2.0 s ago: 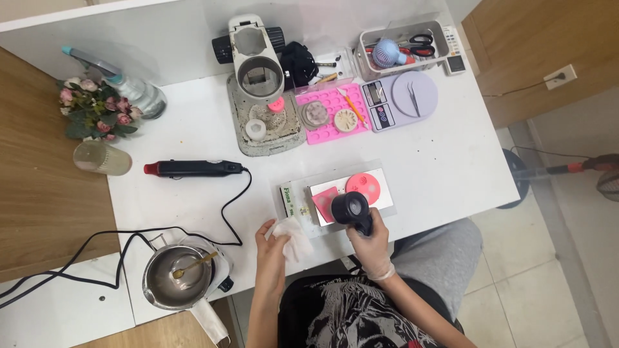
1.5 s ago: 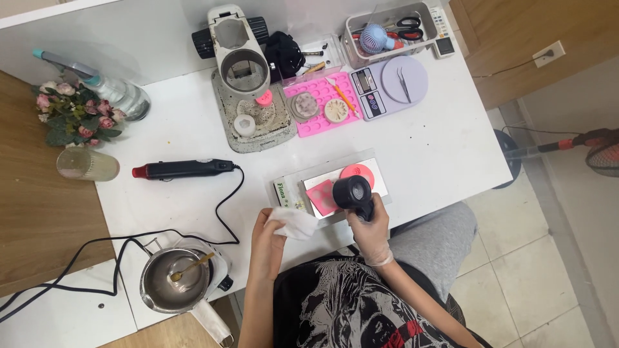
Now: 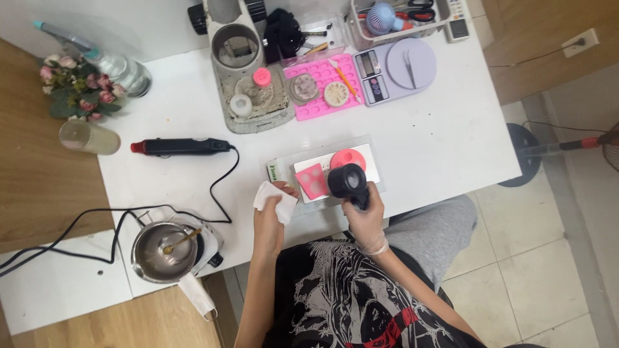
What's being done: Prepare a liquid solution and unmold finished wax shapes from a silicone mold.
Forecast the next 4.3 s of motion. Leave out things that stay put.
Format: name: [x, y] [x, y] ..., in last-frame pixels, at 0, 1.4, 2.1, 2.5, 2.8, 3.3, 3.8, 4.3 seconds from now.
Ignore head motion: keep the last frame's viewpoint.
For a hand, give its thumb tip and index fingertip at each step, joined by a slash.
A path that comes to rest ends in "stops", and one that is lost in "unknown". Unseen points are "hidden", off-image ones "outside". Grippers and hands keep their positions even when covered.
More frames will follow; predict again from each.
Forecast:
black handheld fan: [349, 184] [343, 190] [342, 187] [319, 173] [346, 180] [329, 173] [319, 187] [364, 175]
left hand: [278, 196]/[284, 183] [280, 205]/[283, 210] [269, 196]/[273, 190] [280, 189]/[282, 181] [288, 188]/[287, 179] [293, 195]/[278, 177] [293, 205]/[276, 188] [294, 197]/[280, 180]
right hand: [345, 197]/[352, 192] [340, 203]/[347, 194] [344, 200]/[352, 191] [320, 192]/[329, 177] [347, 196]/[355, 186] [328, 193]/[335, 180] [320, 205]/[327, 189] [364, 187]/[370, 183]

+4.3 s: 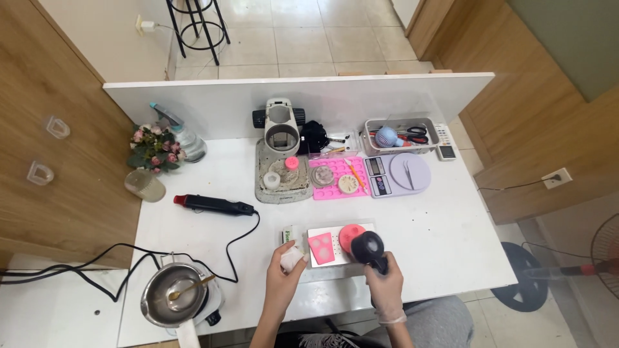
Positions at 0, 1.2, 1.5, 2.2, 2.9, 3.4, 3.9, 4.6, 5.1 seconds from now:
black handheld fan: [369, 250] [406, 251] [426, 249] [428, 257] [423, 257] [406, 259] stops
white tissue: [291, 258] [290, 261] [284, 268] [279, 273] [277, 272] [278, 275] [287, 272] stops
left hand: [306, 259]/[296, 243] [301, 260]/[294, 248] [296, 266]/[288, 252] [286, 268]/[285, 260] [285, 271]/[274, 258] [286, 274]/[275, 263] [296, 270]/[286, 260] [294, 270]/[285, 260] [298, 267]/[288, 256]
right hand: [369, 262]/[374, 259] [400, 258]/[398, 249] [417, 254]/[418, 250] [420, 263]/[421, 258] [416, 262]/[415, 257] [403, 266]/[400, 260] stops

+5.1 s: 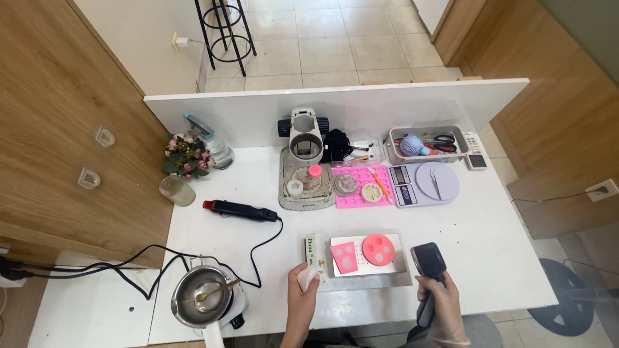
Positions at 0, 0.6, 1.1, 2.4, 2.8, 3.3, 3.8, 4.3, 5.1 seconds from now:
black handheld fan: [429, 271] [418, 270] [417, 269] [419, 272] [374, 264] [426, 295] [387, 286] [423, 284] [422, 287]
white tissue: [308, 277] [302, 279] [310, 278] [313, 261] [321, 245] [335, 244] [338, 255] [324, 267] [328, 276]
left hand: [316, 276]/[307, 265] [305, 277]/[302, 266] [296, 267]/[304, 267] [302, 248]/[310, 248] [307, 231]/[319, 232] [322, 226]/[329, 228] [323, 239]/[328, 240] [310, 253]/[317, 252] [314, 263]/[321, 260]
right hand: [423, 278]/[421, 273] [412, 277]/[411, 273] [408, 276]/[408, 270] [410, 272]/[414, 274] [365, 274]/[369, 269] [409, 301]/[419, 300] [375, 295]/[386, 290] [406, 294]/[414, 290] [408, 292]/[419, 289]

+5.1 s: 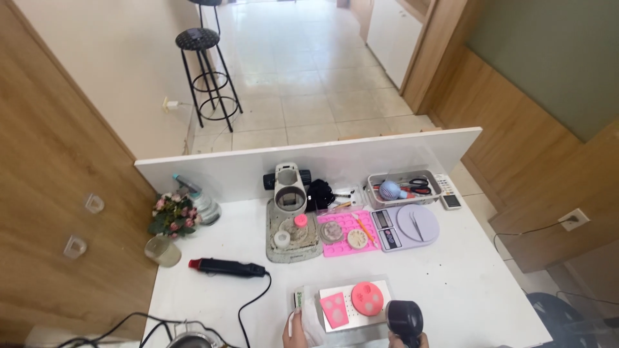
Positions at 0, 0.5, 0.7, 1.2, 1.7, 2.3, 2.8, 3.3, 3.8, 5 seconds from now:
black handheld fan: [405, 322] [410, 304] [413, 296] [419, 272] [402, 275] [358, 285] [341, 289] [341, 291] stops
white tissue: [310, 319] [313, 298] [314, 291] [315, 304] outside [318, 345] [304, 333] [303, 314] [295, 324] [293, 318]

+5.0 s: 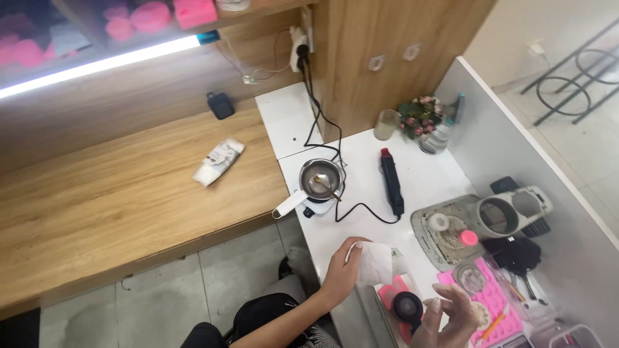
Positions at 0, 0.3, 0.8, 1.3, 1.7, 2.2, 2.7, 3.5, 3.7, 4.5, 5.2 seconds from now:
white tissue: [373, 263] [351, 255] [265, 215] [184, 212] [137, 227] outside outside hidden hidden hidden outside
left hand: [359, 245]/[368, 246] [337, 235]/[345, 236] [238, 194]/[238, 201] [137, 206]/[140, 218] [100, 237]/[110, 228] outside outside outside outside outside outside
right hand: [437, 298]/[458, 294] [382, 268]/[395, 252] [286, 209]/[286, 209] [197, 210]/[200, 206] [144, 214]/[150, 215] [86, 223]/[98, 226] outside outside outside outside outside

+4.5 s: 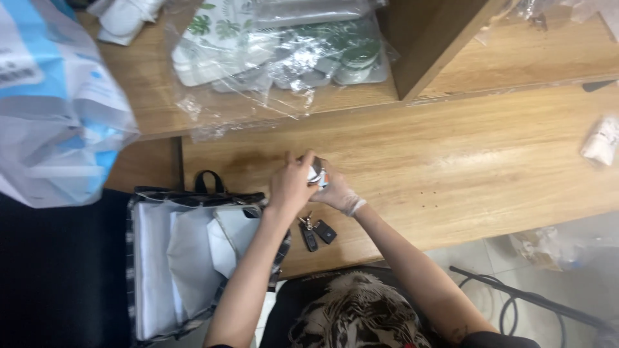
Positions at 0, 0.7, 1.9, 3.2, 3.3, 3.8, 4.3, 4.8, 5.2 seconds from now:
white tissue: hidden [337, 235] [441, 211] [459, 240] [461, 239] [479, 218] [458, 250] [407, 240] [396, 227]
light blue thermos bottle: [320, 179] [380, 178] [449, 205] [447, 202] [447, 202] [434, 205] [429, 204] [434, 202] [432, 208]
steel thermos cup lid with orange interior: [313, 168] [334, 194] [406, 205] [396, 209] stops
left hand: [318, 187]/[309, 152] [342, 197]/[329, 195] [451, 202]/[439, 199] [471, 211]/[472, 197] [475, 212]/[475, 196] [495, 216]/[458, 196] [471, 245]/[432, 227] [419, 235]/[387, 214] [404, 228]/[390, 196]
right hand: [303, 198]/[308, 163] [383, 199]/[388, 161] [466, 218]/[469, 183] [467, 212]/[469, 180] [467, 212]/[468, 180] [458, 219]/[452, 189] [435, 221]/[420, 209] [453, 223]/[442, 190] [452, 232]/[444, 199]

